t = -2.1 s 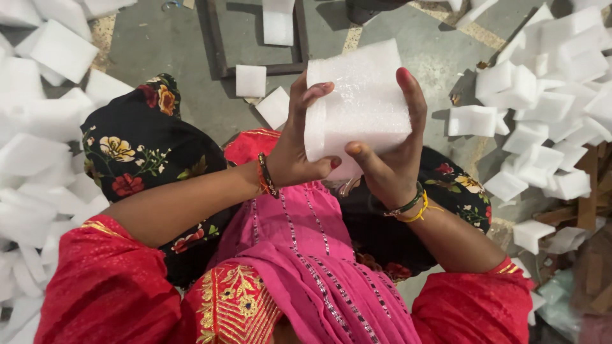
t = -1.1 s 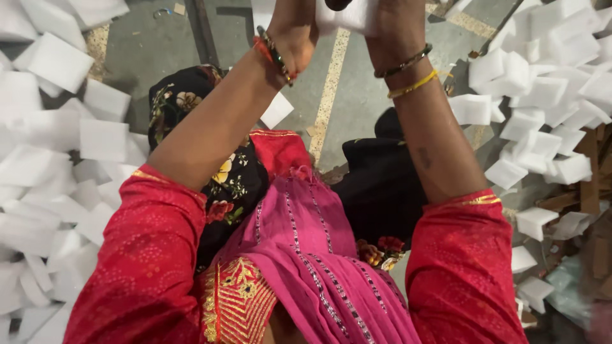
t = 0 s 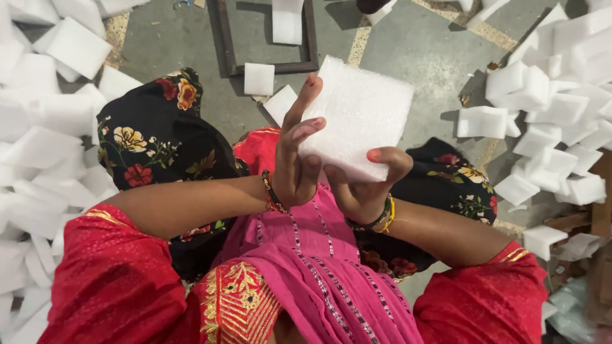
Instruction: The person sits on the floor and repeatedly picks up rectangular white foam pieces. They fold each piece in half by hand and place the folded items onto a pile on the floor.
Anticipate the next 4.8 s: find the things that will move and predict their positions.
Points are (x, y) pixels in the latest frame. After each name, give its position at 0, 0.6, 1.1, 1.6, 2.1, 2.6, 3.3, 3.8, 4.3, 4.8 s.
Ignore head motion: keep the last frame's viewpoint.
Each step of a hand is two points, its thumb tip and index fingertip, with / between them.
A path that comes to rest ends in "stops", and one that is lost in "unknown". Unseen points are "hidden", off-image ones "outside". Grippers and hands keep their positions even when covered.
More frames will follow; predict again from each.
white foam corner piece: (358, 118) (342, 106) (331, 141) (332, 133) (341, 118) (548, 70) hidden hidden hidden hidden
L-shaped white foam piece: (287, 20) (287, 20) (287, 20) (287, 20) (287, 20) (287, 20) (287, 20) (202, 82) (187, 128) (238, 135)
flat white foam square: hidden hidden hidden hidden hidden hidden hidden (127, 103) (92, 77) (241, 102)
left hand: (314, 152)/(317, 118) (325, 76)/(334, 55) (297, 132)/(323, 97) (302, 119)/(331, 117) (309, 105)/(342, 103) (294, 202)/(292, 171) (283, 181)/(287, 161) (221, 109)/(218, 106) (134, 85)/(125, 72) (257, 110)/(270, 93)
right hand: (335, 164)/(374, 154) (376, 122)/(379, 62) (357, 123)/(380, 113) (371, 125)/(369, 104) (381, 108)/(378, 91) (509, 108)/(516, 106) (299, 46)/(311, 22) (317, 32)/(316, 5) (360, 84)/(338, 60) (309, 153)/(305, 130)

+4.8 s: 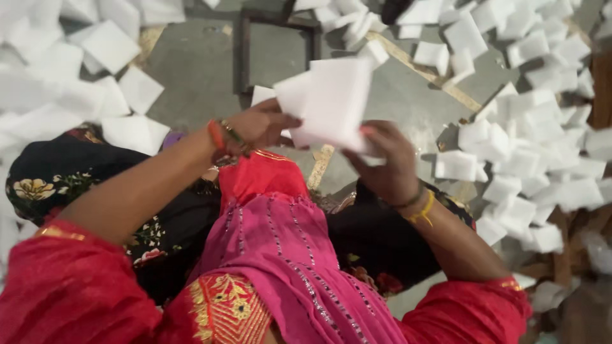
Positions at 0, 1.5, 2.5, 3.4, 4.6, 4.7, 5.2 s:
L-shaped white foam piece: (338, 101) (356, 37) (365, 40) (298, 65) (310, 60) (314, 60) (362, 55)
flat white foam square: (295, 103) (308, 74) (336, 40) (278, 80) (280, 100) (282, 100) (316, 86)
left hand: (294, 119)/(303, 108) (295, 78)/(309, 64) (316, 24)/(353, 10) (277, 115)/(291, 93) (308, 139)/(297, 85) (307, 138)/(297, 88) (287, 45)/(325, 50)
right hand: (346, 154)/(355, 126) (315, 161)/(384, 102) (381, 80)/(391, 48) (307, 177)/(369, 116) (313, 161)/(370, 107) (314, 159)/(372, 108) (342, 103)/(381, 70)

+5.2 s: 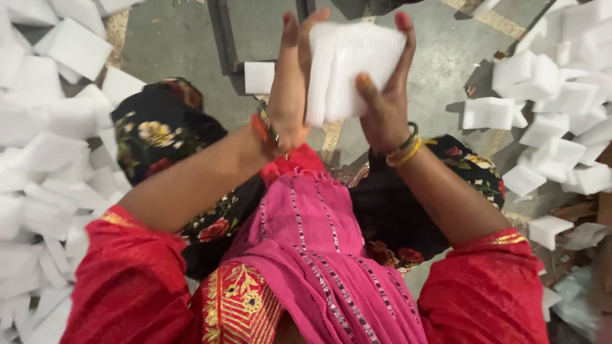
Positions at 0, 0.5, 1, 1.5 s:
L-shaped white foam piece: (365, 67) (390, 18) (351, 97) (345, 116)
flat white foam square: (319, 75) (351, 25) (306, 101) (287, 119)
left hand: (281, 18)/(331, 11) outside (291, 82)/(310, 48) (275, 179)/(286, 84)
right hand: (357, 79)/(405, 24) (380, 24)/outside (344, 119)/(395, 77) (337, 181)/(355, 134)

